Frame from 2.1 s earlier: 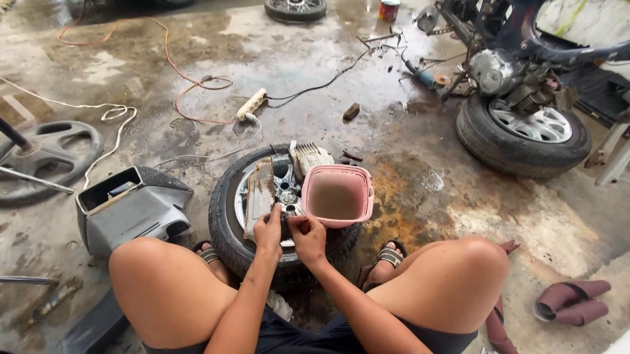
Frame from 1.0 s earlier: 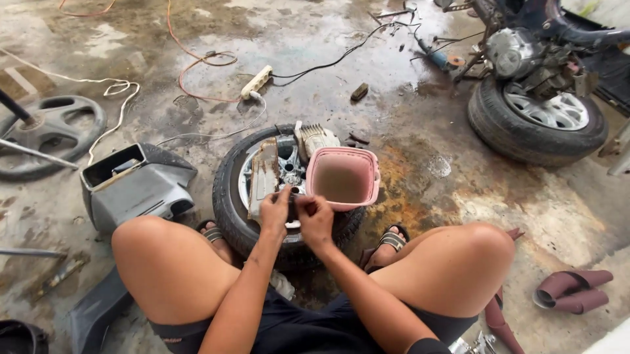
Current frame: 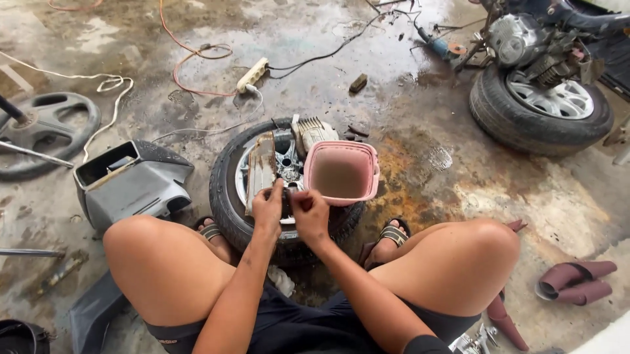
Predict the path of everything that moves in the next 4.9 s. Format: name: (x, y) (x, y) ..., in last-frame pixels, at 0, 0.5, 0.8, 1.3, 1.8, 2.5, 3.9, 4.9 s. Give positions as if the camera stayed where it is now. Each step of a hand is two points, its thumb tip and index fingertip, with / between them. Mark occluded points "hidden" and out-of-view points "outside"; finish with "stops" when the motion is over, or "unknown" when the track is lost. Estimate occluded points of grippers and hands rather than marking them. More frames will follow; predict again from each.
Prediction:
folded piece of maroon sandpaper: (301, 199) (299, 199) (299, 200) (304, 190) (326, 177) (304, 191) (302, 197) (310, 194)
right hand: (290, 196)/(294, 205) (286, 201)/(294, 208) (288, 197)/(293, 210) (296, 190)/(299, 194) (319, 170)/(322, 173) (295, 190)/(299, 186) (293, 195)/(296, 197) (295, 190)/(302, 195)

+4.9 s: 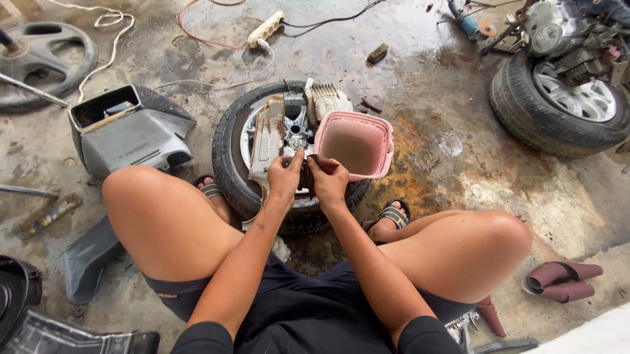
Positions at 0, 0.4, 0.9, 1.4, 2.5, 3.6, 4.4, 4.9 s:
small dark metal engine part: (304, 172) (301, 167) (304, 171) (306, 175) (302, 171) (299, 165) (295, 161) (300, 170)
folded piece of maroon sandpaper: (323, 163) (318, 170) (323, 168) (324, 166) (320, 163) (317, 170) (312, 170) (318, 167)
left hand: (303, 148)/(296, 162) (297, 144)/(291, 155) (304, 149)/(298, 158) (304, 153)/(299, 164) (303, 149)/(298, 161) (291, 142)/(287, 154) (287, 134)/(282, 149) (298, 143)/(292, 157)
right hand: (307, 157)/(314, 163) (303, 165)/(310, 168) (305, 161)/(312, 163) (311, 158)/(317, 166) (303, 156)/(310, 164) (300, 163)/(307, 169) (297, 164)/(305, 172) (304, 159)/(312, 168)

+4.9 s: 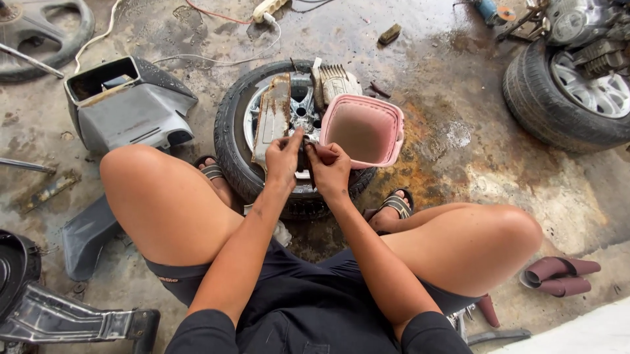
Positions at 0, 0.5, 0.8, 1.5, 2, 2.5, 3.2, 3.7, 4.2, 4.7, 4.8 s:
small dark metal engine part: (302, 154) (298, 149) (299, 143) (303, 139) (308, 154) (309, 148) (313, 150) (314, 155) (312, 155) (306, 143) (304, 142)
folded piece of maroon sandpaper: (321, 152) (316, 157) (322, 153) (322, 152) (328, 145) (332, 147) (335, 145) (337, 145) (334, 145) (327, 152) (326, 153)
left hand: (301, 127)/(294, 140) (290, 121)/(287, 135) (304, 124)/(295, 124) (296, 122)/(299, 120) (306, 135)/(309, 136) (312, 126)/(312, 131) (318, 126)/(319, 127) (321, 134)/(320, 134) (317, 134)/(316, 134) (305, 123)/(306, 126) (304, 122)/(306, 124)
right hand: (307, 144)/(314, 153) (305, 149)/(312, 156) (309, 145)/(317, 154) (307, 145)/(314, 149) (314, 139)/(324, 148) (316, 138)/(325, 148) (319, 138)/(329, 147) (322, 137)/(331, 147) (318, 139)/(328, 148) (310, 144)/(319, 151) (310, 146)/(319, 154)

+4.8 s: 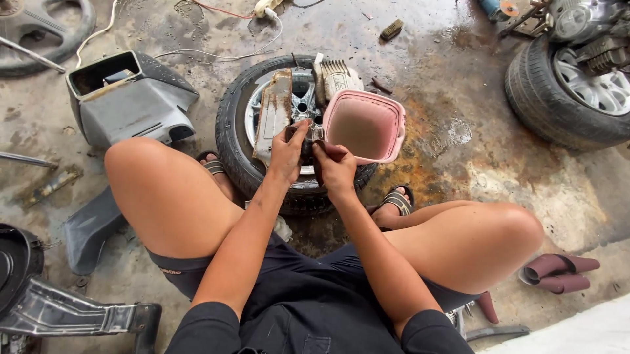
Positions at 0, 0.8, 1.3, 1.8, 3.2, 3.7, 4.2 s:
small dark metal engine part: (306, 140) (308, 141) (305, 143) (306, 146) (304, 142) (311, 153) (311, 161)
left hand: (307, 119)/(308, 122) (294, 116)/(304, 121) (304, 119)/(299, 131) (307, 120)/(302, 133) (308, 120)/(301, 126) (315, 133)/(310, 141) (316, 141)/(310, 150)

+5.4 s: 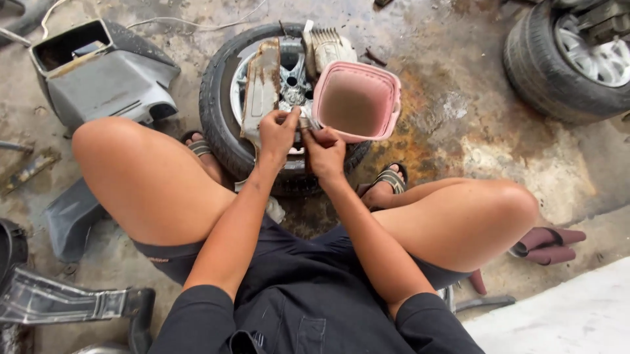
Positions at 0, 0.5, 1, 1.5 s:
folded piece of maroon sandpaper: (319, 137) (323, 134) (320, 130) (324, 124)
left hand: (297, 108)/(294, 118) (304, 117)/(300, 125) stops
right hand: (305, 131)/(313, 138) (311, 125)/(318, 135) (310, 124)/(318, 136) (311, 120)/(314, 125)

